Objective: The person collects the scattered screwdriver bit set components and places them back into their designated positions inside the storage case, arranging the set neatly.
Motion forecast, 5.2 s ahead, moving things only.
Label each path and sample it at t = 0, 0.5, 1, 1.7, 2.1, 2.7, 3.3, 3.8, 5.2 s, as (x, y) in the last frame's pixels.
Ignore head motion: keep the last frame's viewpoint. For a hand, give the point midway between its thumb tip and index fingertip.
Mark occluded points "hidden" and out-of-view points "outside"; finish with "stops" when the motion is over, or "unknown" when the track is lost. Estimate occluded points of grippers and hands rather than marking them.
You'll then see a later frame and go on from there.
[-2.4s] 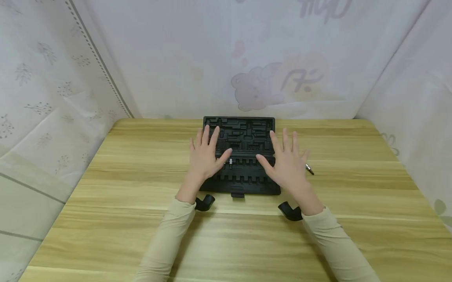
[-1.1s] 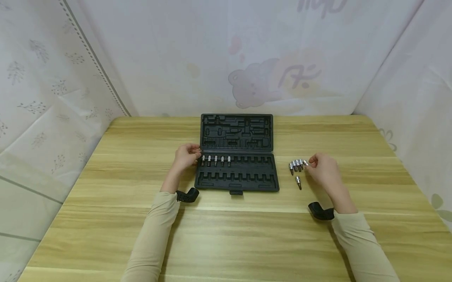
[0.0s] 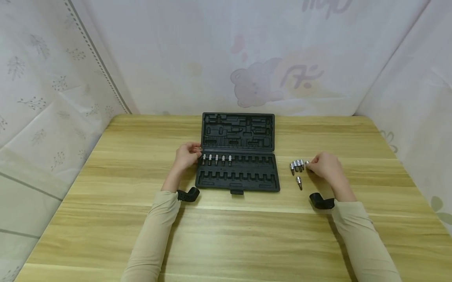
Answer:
silver socket with black screwdriver bit: (308, 164) (307, 163) (297, 159) (285, 157) (278, 156) (265, 154) (250, 158) (239, 159) (237, 160)
right hand: (319, 169) (316, 166) (306, 162) (295, 159) (288, 159) (275, 157) (258, 160) (247, 162) (246, 160)

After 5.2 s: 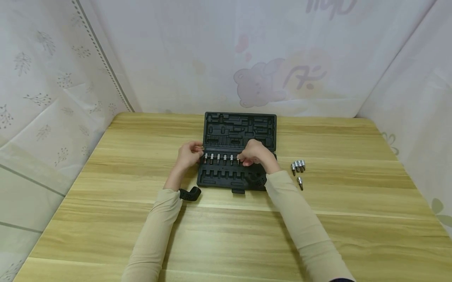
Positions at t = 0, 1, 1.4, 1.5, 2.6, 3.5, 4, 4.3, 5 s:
right hand: (247, 160) (248, 157) (249, 157) (249, 157) (249, 156) (248, 154) (258, 153) (265, 153) (281, 153)

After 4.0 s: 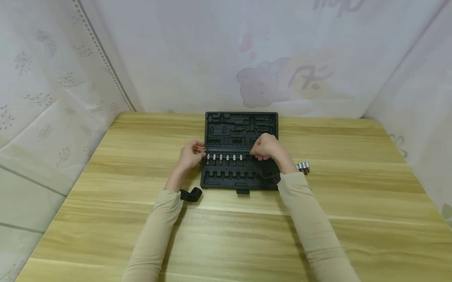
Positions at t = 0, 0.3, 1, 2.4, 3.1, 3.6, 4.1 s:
silver socket with black screwdriver bit: (307, 167) (307, 167) (307, 167) (307, 167) (308, 166) (308, 165) (300, 161)
right hand: (260, 154) (267, 154) (284, 154) (318, 165) (318, 168) (319, 167) (311, 162)

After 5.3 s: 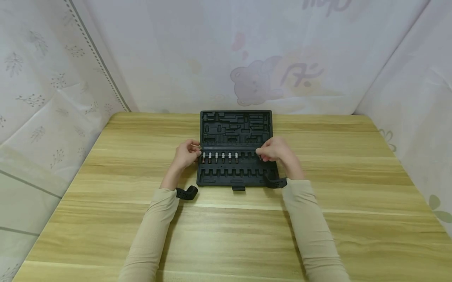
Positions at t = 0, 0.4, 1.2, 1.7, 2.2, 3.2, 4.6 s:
silver socket with black screwdriver bit: (259, 154) (249, 155) (243, 156) stops
right hand: (267, 153) (256, 155) (250, 155) (254, 154) (254, 152) (265, 154) (295, 154)

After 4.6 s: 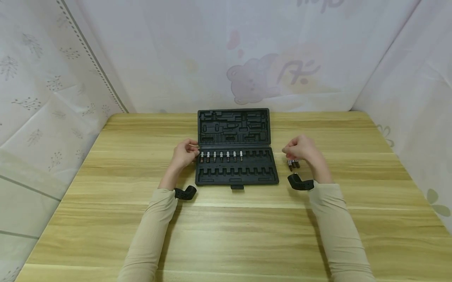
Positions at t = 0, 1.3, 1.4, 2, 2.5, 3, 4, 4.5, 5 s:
silver socket with black screwdriver bit: (297, 163) (296, 162) (296, 162) (298, 160) (294, 158) (282, 155) (256, 153) (249, 154) (248, 155)
right hand: (293, 152) (307, 161) (306, 161) (307, 161) (302, 158) (291, 155) (264, 153) (258, 155) (256, 154)

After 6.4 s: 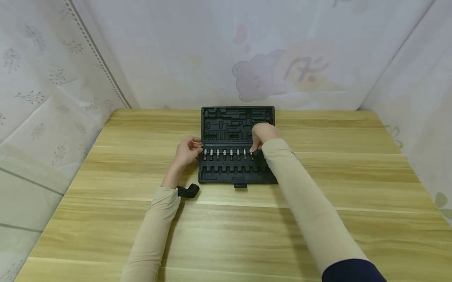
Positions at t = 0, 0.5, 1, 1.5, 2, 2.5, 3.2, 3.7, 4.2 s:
right hand: (261, 150) (262, 150) (261, 151) (261, 146) (263, 150) (271, 149) (287, 151) (301, 154) (308, 160)

